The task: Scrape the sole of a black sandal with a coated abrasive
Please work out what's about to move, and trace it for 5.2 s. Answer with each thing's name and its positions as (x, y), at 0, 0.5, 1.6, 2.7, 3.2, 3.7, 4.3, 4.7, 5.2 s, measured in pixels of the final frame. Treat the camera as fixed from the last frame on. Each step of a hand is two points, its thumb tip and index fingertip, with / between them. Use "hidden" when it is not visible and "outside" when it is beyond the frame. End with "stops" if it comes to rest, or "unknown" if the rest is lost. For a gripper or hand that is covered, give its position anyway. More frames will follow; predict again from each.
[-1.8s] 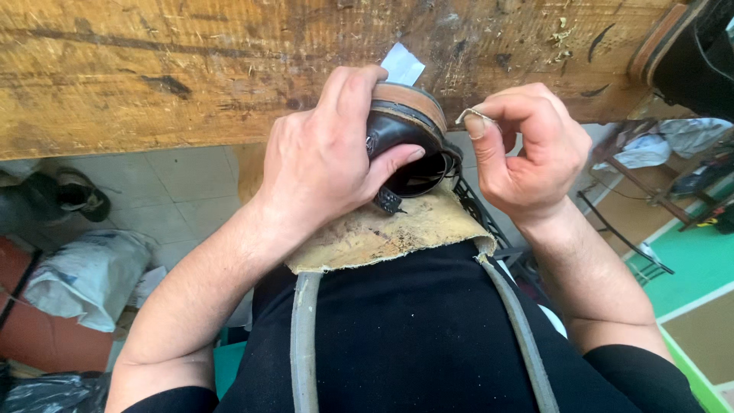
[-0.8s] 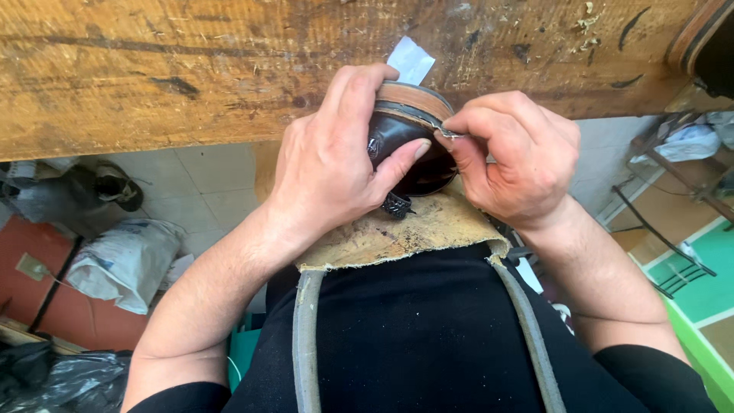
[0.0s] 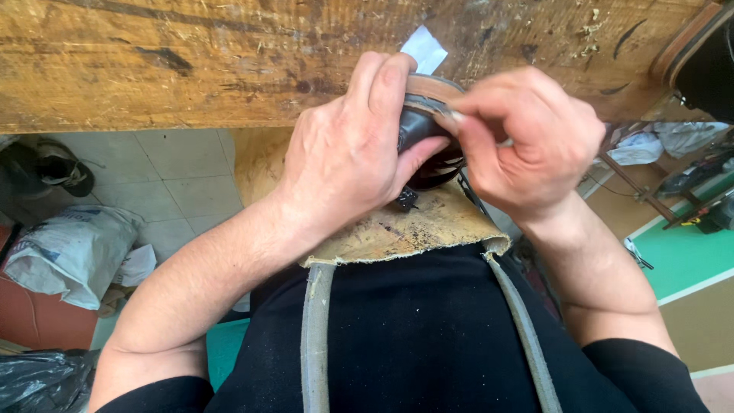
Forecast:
black strappy sandal: (424, 135) (422, 139) (427, 152) (446, 151) (452, 147) (441, 140) (446, 138) (449, 140) (470, 152)
small piece of sandpaper: (448, 112) (425, 110) hidden (495, 125) (492, 118) (484, 117) (483, 119) (480, 122) (514, 139)
left hand: (449, 142)/(406, 65) (450, 144)/(411, 73) (449, 143)/(414, 70) (471, 128)/(433, 57) (456, 124)/(448, 36) (453, 153)/(442, 30) (453, 143)/(445, 30) (464, 144)/(450, 31) (473, 136)/(464, 38)
right hand: (453, 106)/(458, 108) (440, 110)/(447, 106) (456, 103)/(467, 103) (460, 139)/(476, 109) (465, 136)/(474, 107) (464, 134)/(462, 105) (463, 129)/(458, 110) (463, 138)/(461, 109) (499, 138)/(512, 121)

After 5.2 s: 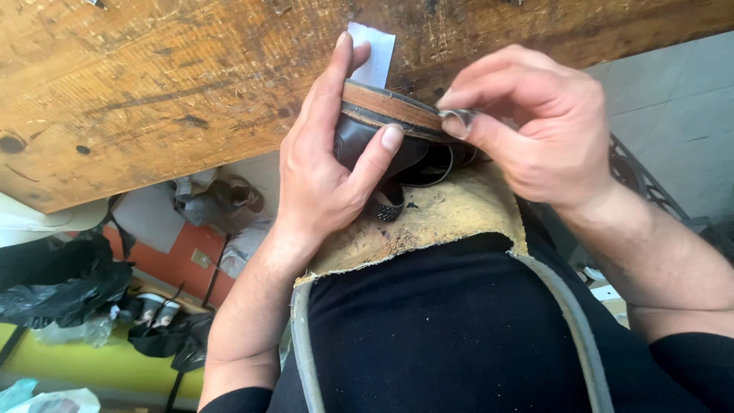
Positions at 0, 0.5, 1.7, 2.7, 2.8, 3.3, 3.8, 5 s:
black strappy sandal: (396, 147) (386, 142) (373, 146) (374, 147) (374, 147) (375, 148) (375, 146) (391, 139)
small piece of sandpaper: (456, 118) (419, 122) (416, 130) (420, 117) (422, 119) (417, 130) (412, 131) (424, 137)
left hand: (397, 129)/(342, 41) (384, 124)/(335, 43) (370, 123)/(344, 66) (374, 124)/(359, 59) (373, 123)/(358, 59) (372, 120)/(359, 58) (375, 121)/(363, 57) (385, 116)/(379, 57)
right hand: (438, 122)/(446, 100) (423, 107)/(422, 102) (409, 118)/(419, 110) (426, 111)/(425, 113) (424, 111)/(428, 113) (416, 121)/(419, 120) (406, 122)/(419, 123) (423, 135)/(431, 125)

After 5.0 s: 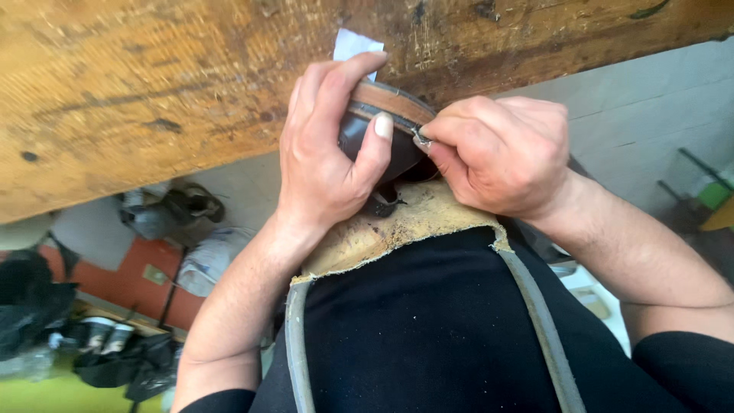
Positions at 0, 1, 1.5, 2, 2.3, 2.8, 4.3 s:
black strappy sandal: (390, 140) (399, 135) (399, 133) (388, 138) (397, 134) (395, 135) (404, 134)
small piece of sandpaper: (422, 139) (443, 124) (442, 108) (421, 108) (446, 121) (441, 117) (445, 126)
left hand: (385, 118)/(378, 58) (388, 107)/(381, 61) (385, 103)/(378, 57) (383, 105)/(374, 58) (387, 101)/(378, 61) (387, 104)/(376, 63) (393, 104)/(382, 60)
right hand: (423, 137)/(428, 127) (440, 123)/(444, 124) (427, 117)/(430, 114) (415, 118)/(416, 111) (435, 122)/(438, 118) (428, 122)/(432, 116) (431, 125)/(444, 125)

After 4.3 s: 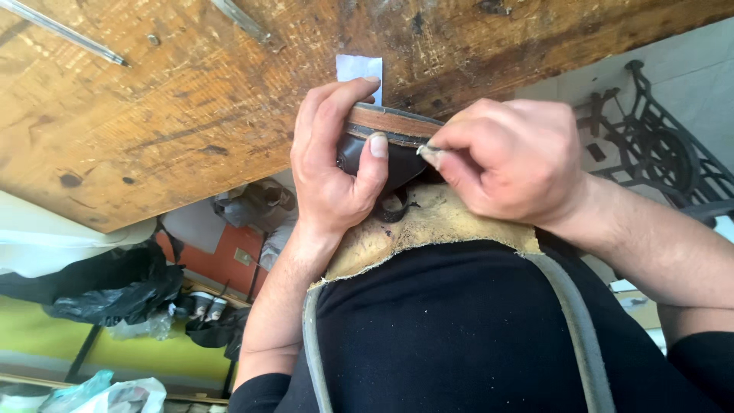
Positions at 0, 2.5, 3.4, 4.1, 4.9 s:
black strappy sandal: (393, 158) (412, 178) (335, 252) outside (289, 358)
small piece of sandpaper: (428, 151) hidden outside stops
left hand: (376, 134)/(370, 88) (379, 166)/(344, 120) (351, 253)/(298, 173) outside/(205, 345) (246, 372)/(218, 249)
right hand: (427, 143)/(442, 140) outside (357, 267)/(325, 181) outside/(249, 350) (295, 369)/(259, 262)

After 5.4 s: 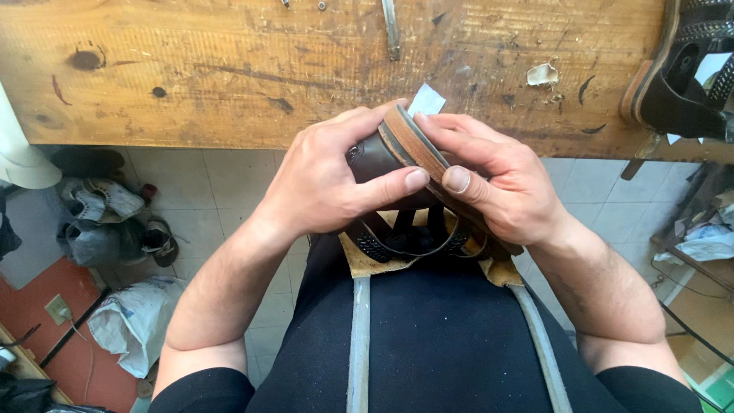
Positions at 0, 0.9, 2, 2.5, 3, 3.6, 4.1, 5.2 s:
black strappy sandal: (422, 197) (415, 209) (446, 201) (525, 105) (498, 136) (478, 140) (473, 147) (418, 164)
left hand: (421, 177)/(412, 109) (415, 190)/(415, 113) (453, 246)/(450, 130) (494, 260)/(529, 227) (494, 252)/(522, 246) (465, 260)/(490, 248) (453, 246)/(491, 219) (430, 161)/(368, 46)
right hand: (446, 178)/(419, 126) (448, 185)/(425, 135) (520, 238)/(497, 135) (547, 236)/(529, 146) (527, 250)/(527, 154) (507, 243)/(503, 168) (495, 251)/(497, 169) (485, 260)/(465, 176)

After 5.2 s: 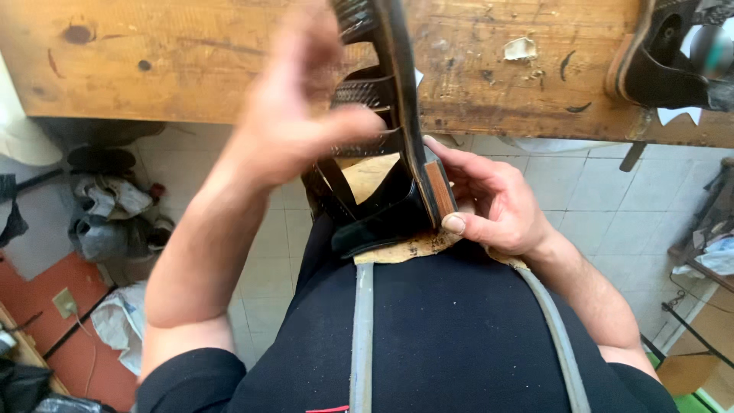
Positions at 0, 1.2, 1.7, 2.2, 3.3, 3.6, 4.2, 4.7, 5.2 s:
black strappy sandal: (378, 120) (382, 159) (378, 158) (377, 152) (113, 27) (127, 41) stops
black strappy sandal: (674, 48) (674, 48) (674, 48) (674, 48) (674, 48) (721, 42) (513, 8) (348, 51) (82, 66)
left hand: (370, 97)/outside (404, 176)/(364, 61) (401, 174)/(361, 60) (395, 173)/(355, 59) (149, 68)/outside (192, 8)/(140, 17) (471, 115)/(485, 41) (341, 90)/outside (275, 148)/(355, 31)
right hand: (447, 219)/(431, 140) (443, 227)/(427, 158) (441, 226)/(424, 155) (439, 226)/(428, 151) (655, 69)/outside (683, 87)/outside (549, 120)/(595, 95) (503, 152)/(528, 143) (483, 164)/(451, 118)

